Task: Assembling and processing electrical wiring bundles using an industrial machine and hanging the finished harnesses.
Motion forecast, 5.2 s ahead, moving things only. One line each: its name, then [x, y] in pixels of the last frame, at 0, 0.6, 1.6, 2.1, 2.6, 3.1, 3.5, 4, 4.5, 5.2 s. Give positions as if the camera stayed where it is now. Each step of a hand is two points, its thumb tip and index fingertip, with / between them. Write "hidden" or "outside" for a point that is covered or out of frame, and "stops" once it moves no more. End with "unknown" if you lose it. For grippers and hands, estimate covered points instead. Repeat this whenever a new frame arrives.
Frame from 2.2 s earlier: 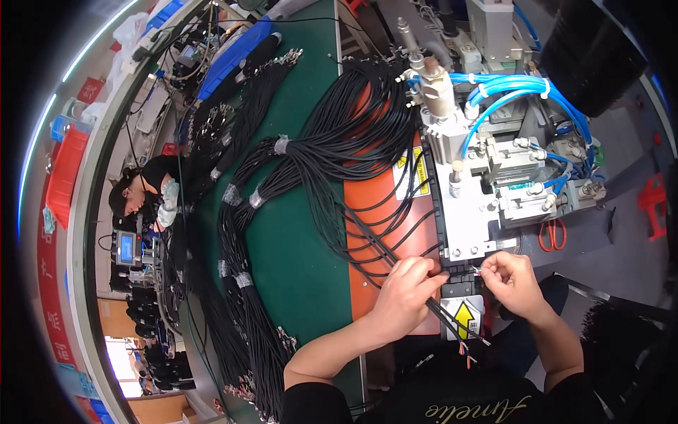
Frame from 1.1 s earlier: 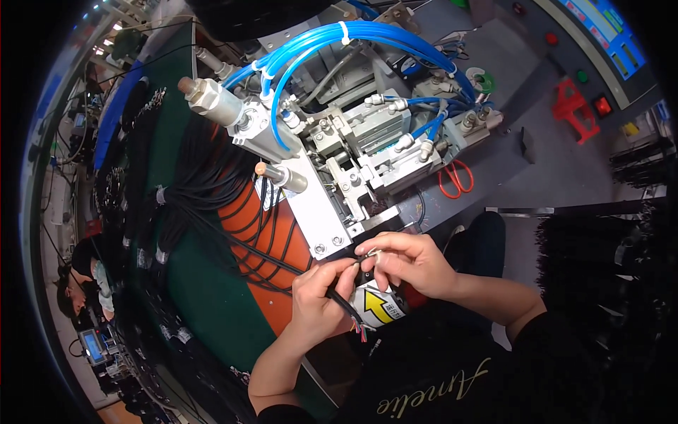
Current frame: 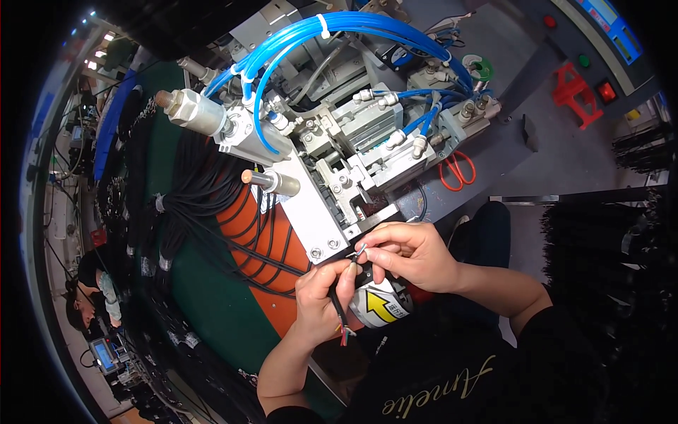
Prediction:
black cable with stripped wires: [320, 276] [319, 276] [321, 281] [322, 281] [320, 276] [321, 278] [319, 275] [280, 277] [280, 277] hidden
black cable with stripped wires: [295, 272] [294, 271] [297, 278] [299, 279] [298, 280] [304, 284] [300, 281] [324, 298] [321, 284] [321, 292]
black cable with stripped wires: [299, 272] [297, 271] [301, 278] [302, 279] [301, 280] [308, 284] [303, 281] [282, 289] [293, 290] [299, 289]
left hand: [353, 270]/[353, 266] [349, 271]/[356, 276] [363, 269]/[357, 271] [366, 273]/[359, 274] [355, 287]/[363, 256] [361, 285]/[368, 254] [357, 284]/[363, 256] [328, 277]/[319, 267] [354, 279]/[351, 270] [361, 279]/[357, 278]
right hand: [372, 252]/[357, 245] [370, 255]/[360, 251] [369, 258]/[367, 250] [371, 262]/[372, 257] [379, 257]/[379, 251] [383, 254]/[382, 248] [376, 253]/[378, 244] [377, 293]/[366, 281] [373, 268]/[357, 258] [367, 278]/[351, 264]

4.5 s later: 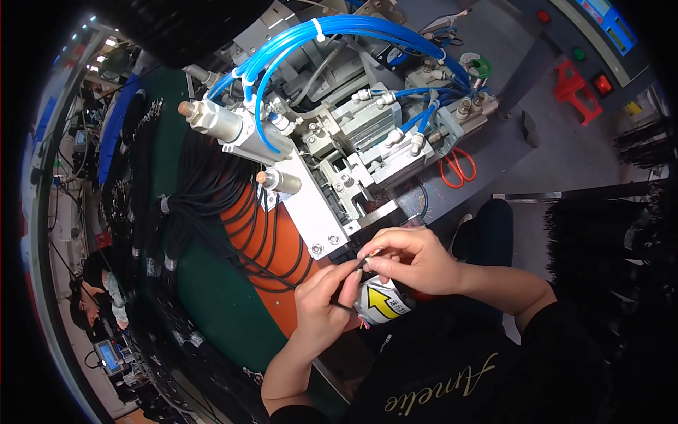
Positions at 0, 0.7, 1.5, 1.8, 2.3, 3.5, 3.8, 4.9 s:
black cable with stripped wires: [323, 281] [323, 288] [320, 280] [318, 279] [318, 279] [319, 272] [319, 274] [317, 267]
black cable with stripped wires: [296, 287] [302, 286] [300, 274] [299, 273] [299, 275] [306, 277] [305, 277] [327, 304]
left hand: [356, 275]/[353, 266] [362, 276]/[358, 275] [359, 278]/[361, 282] [355, 278]/[359, 287] [354, 278]/[359, 292] [352, 286]/[361, 250] [353, 287]/[368, 253] [329, 283]/[333, 263]
right hand: [374, 264]/[359, 255] [369, 274]/[353, 261] [372, 255]/[356, 256] [373, 260]/[357, 259] [374, 262]/[357, 261] [380, 253]/[386, 249] [383, 255]/[388, 251] [378, 246]/[381, 241]

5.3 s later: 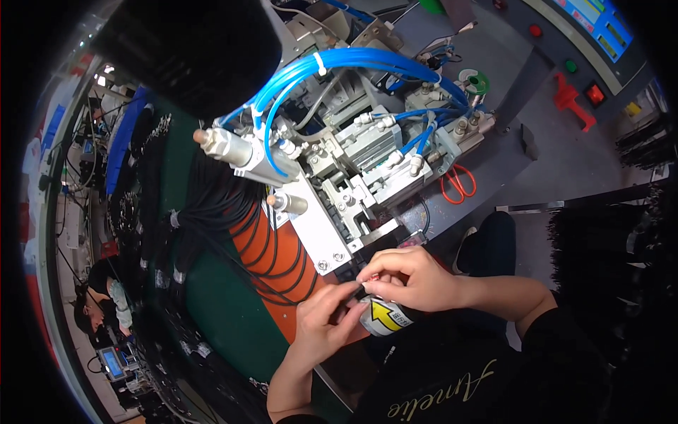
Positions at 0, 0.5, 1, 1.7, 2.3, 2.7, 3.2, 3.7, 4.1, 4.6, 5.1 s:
left hand: [353, 297]/[351, 284] [360, 285]/[357, 274] [364, 282]/[366, 271] [363, 286]/[356, 282] [365, 284]/[357, 282] [367, 286]/[364, 278] [360, 287]/[362, 268] [358, 292]/[363, 271] [357, 292]/[366, 265] [360, 297]/[371, 265] [361, 297]/[371, 265]
right hand: [371, 293]/[358, 282] [374, 270]/[359, 265] [376, 274]/[363, 269] [376, 285]/[358, 266] [376, 274]/[359, 270] [378, 272]/[368, 270] [382, 267]/[389, 265] [385, 267]/[387, 262] [382, 267]/[390, 266] [381, 264]/[384, 260] [384, 259]/[386, 255]

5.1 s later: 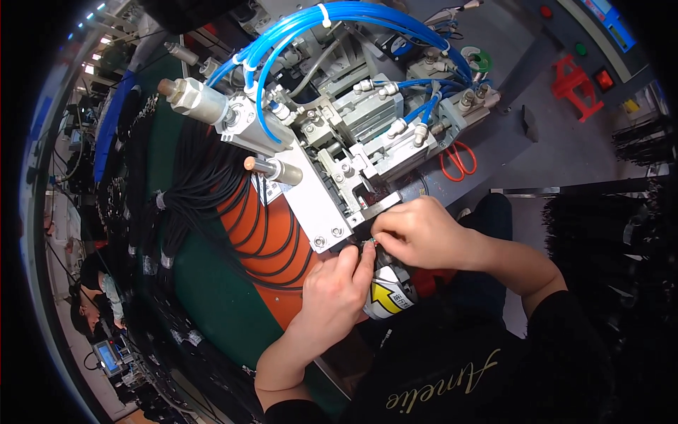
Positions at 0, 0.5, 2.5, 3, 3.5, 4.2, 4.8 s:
taped black cable bundle with metal connectors: [182, 200] [182, 200] [196, 190] [144, 205] [140, 207] [131, 215] [130, 215]
black cable with stripped wires: [320, 276] [306, 269] [292, 271] stops
left hand: [359, 278]/[369, 244] [331, 275]/[330, 254] [248, 61]/[237, 53] [152, 95]/[142, 94] [150, 102]/[137, 98] [145, 111]/[133, 108] [148, 111]/[135, 109]

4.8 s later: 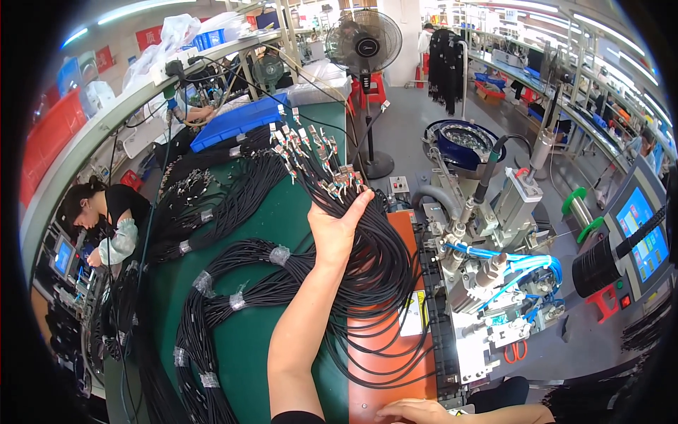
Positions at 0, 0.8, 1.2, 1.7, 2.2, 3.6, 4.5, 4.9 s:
left hand: [367, 194]/[352, 177] [335, 245]/[334, 232] unknown

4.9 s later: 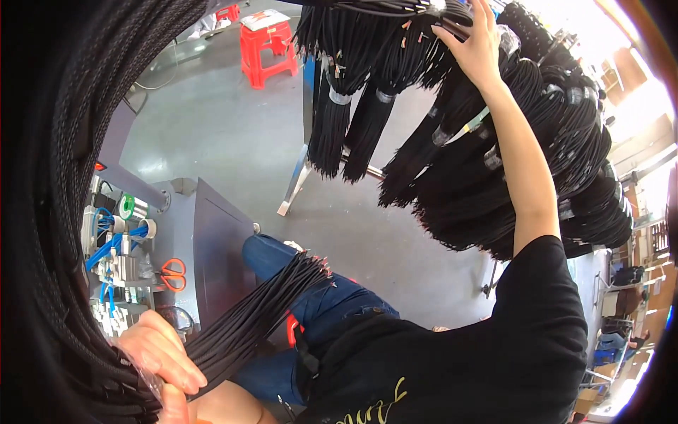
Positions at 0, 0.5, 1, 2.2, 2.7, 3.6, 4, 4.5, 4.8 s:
taped black cable bundle with stripped ends: [85, 74] [119, 3] outside [477, 33] [340, 86] hidden hidden hidden hidden
left hand: [161, 391]/[130, 355] [146, 372]/[123, 337] [248, 183]/[233, 137] [400, 288]/[344, 161] [237, 323]/[210, 259] unknown
right hand: [441, 28]/outside [441, 10]/outside [503, 61]/[531, 54] [437, 239]/[470, 145] [481, 71]/[531, 67] unknown

